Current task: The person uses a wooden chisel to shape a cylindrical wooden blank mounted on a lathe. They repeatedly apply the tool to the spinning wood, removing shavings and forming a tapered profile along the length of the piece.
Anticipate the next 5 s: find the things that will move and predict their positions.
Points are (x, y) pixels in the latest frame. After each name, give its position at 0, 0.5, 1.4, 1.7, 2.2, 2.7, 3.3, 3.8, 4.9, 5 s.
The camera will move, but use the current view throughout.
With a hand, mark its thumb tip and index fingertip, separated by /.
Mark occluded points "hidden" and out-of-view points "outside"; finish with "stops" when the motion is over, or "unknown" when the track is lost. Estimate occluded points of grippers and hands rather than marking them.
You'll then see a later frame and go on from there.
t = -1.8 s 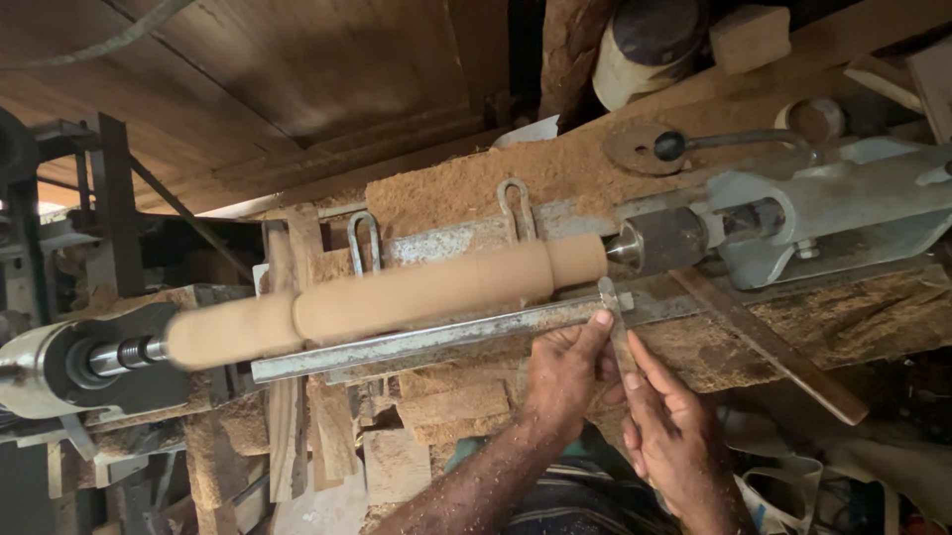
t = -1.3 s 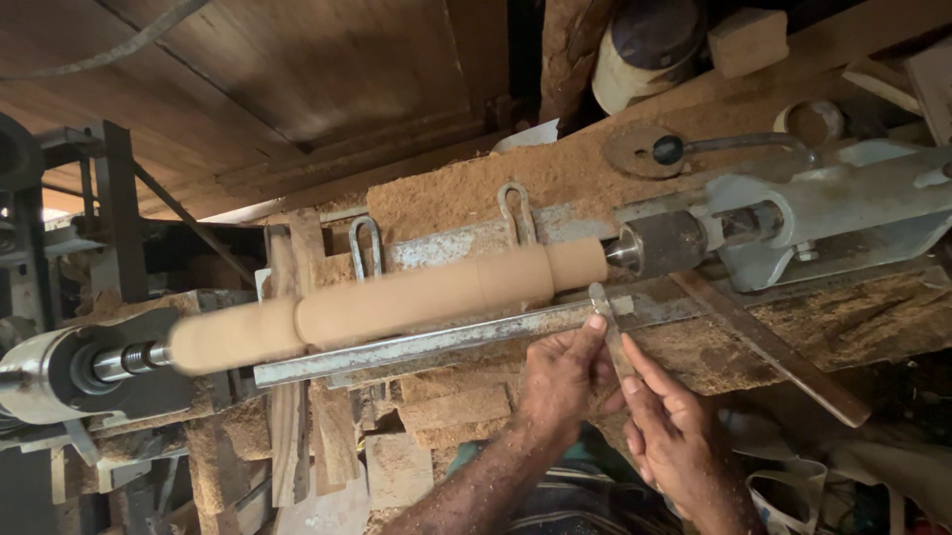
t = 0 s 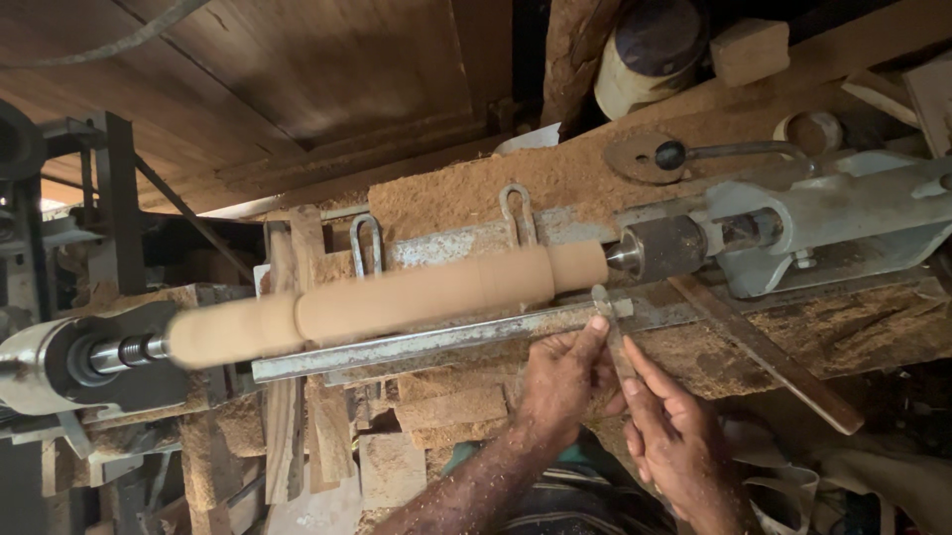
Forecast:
flat metal turning chisel: (623, 364) (621, 361) (727, 386) (790, 453) (642, 369) (636, 364) (631, 359) (633, 357) (393, 421) (382, 424)
left hand: (600, 324)/(614, 356) (600, 322)/(614, 355) (596, 239)/(591, 231) (606, 254)/(591, 253) (603, 347)/(607, 337) (600, 312)/(611, 339) (593, 312)/(608, 338) (594, 311)/(612, 334) (352, 376)/(374, 387) (343, 373)/(365, 388)
right hand: (624, 386)/(627, 344) (622, 380)/(626, 337) (739, 384)/(721, 350) (740, 430)/(731, 388) (655, 384)/(629, 412) (645, 381)/(634, 336) (636, 376)/(625, 332) (642, 373)/(629, 331) (401, 453)/(405, 391) (382, 453)/(391, 389)

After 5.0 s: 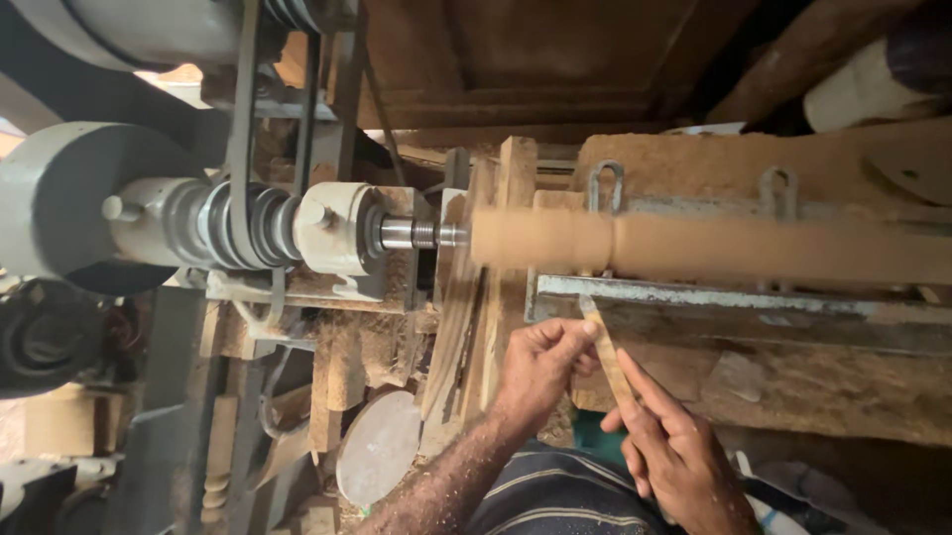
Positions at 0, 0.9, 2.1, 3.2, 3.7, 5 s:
flat metal turning chisel: (617, 380) (594, 367) (590, 341) (591, 349) (583, 346) (592, 345)
left hand: (587, 327)/(597, 345) (583, 301)/(586, 329) (574, 287)/(574, 316) (574, 290)/(586, 305) stops
right hand: (624, 406)/(622, 352) (598, 391)/(604, 346) (595, 371)/(599, 329) (596, 368)/(598, 328) (582, 368)/(594, 327) (594, 364)/(599, 325)

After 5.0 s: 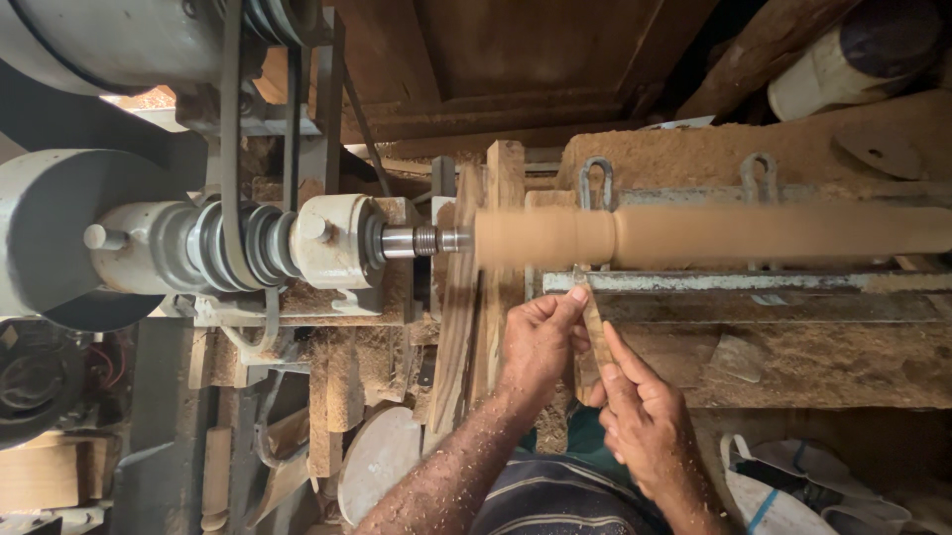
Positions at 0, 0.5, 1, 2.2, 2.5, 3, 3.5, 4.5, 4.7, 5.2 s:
flat metal turning chisel: (602, 354) (602, 352) (611, 353) (605, 352) (600, 355) (615, 352) (618, 352) stops
right hand: (607, 375)/(607, 332) (605, 373)/(613, 330) (618, 372)/(613, 331) (609, 373)/(610, 333) (602, 378)/(606, 336) (622, 374)/(618, 335) (626, 369)/(624, 333) (631, 380)/(626, 337) stops

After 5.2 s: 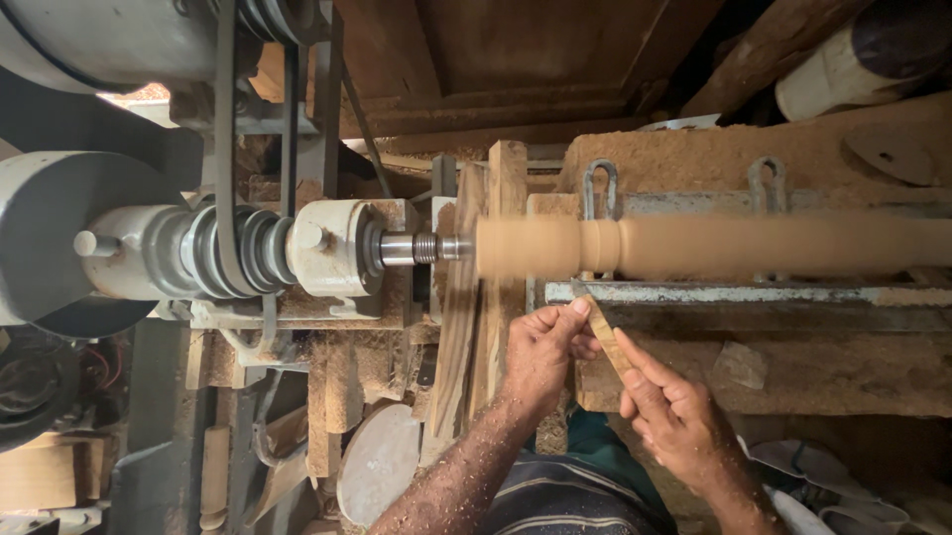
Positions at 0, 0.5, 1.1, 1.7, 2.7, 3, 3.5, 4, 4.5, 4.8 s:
left hand: (581, 304)/(593, 321) (582, 302)/(591, 323) (582, 296)/(591, 323) (579, 299)/(587, 326) (584, 303)/(595, 326) (582, 303)/(595, 326) (588, 307)/(597, 327) (585, 306)/(595, 328) (589, 311)/(597, 331) (599, 312)/(602, 335)
right hand: (627, 378)/(619, 339) (622, 382)/(617, 340) (618, 374)/(614, 337) (609, 375)/(607, 340) (609, 378)/(609, 344) (615, 375)/(613, 341) (605, 381)/(607, 345) (620, 379)/(614, 338) (614, 387)/(615, 344) (611, 389)/(615, 351)

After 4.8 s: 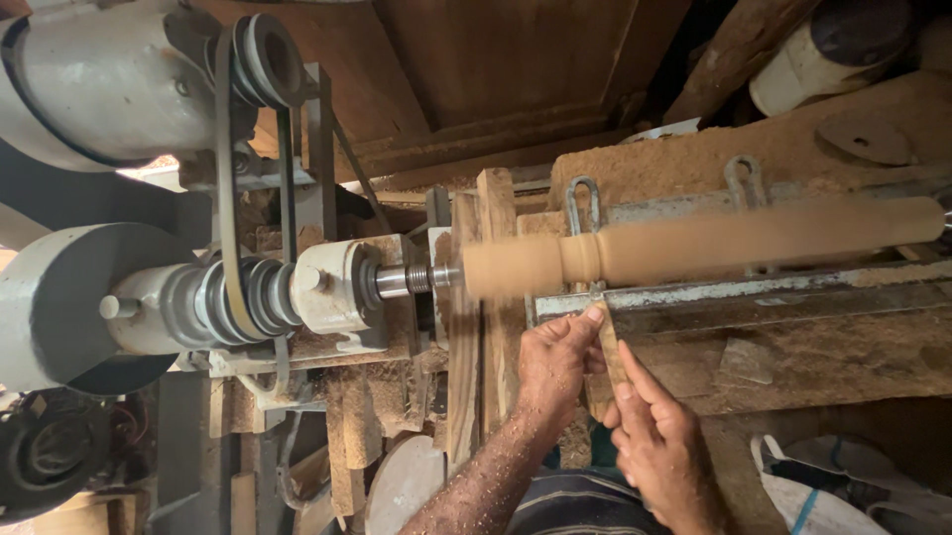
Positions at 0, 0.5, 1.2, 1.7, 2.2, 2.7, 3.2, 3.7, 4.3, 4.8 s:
flat metal turning chisel: (614, 367) (616, 366) (616, 364) (614, 366) (607, 364) (608, 365) (603, 365) (616, 366) (638, 367) (637, 359)
left hand: (597, 313)/(604, 336) (594, 313)/(606, 333) (596, 310)/(607, 334) (592, 312)/(605, 334) (595, 310)/(595, 343) (582, 309)/(593, 334) (580, 312)/(592, 335) (599, 309)/(610, 335) (613, 310)/(623, 331) (611, 301)/(618, 325)
right hand: (619, 390)/(620, 351) (623, 389)/(622, 345) (623, 388)/(623, 352) (621, 388)/(619, 353) (608, 388)/(617, 348) (614, 385)/(613, 347) (610, 389)/(607, 347) (616, 387)/(620, 349) (647, 396)/(639, 344) (645, 377)/(638, 340)

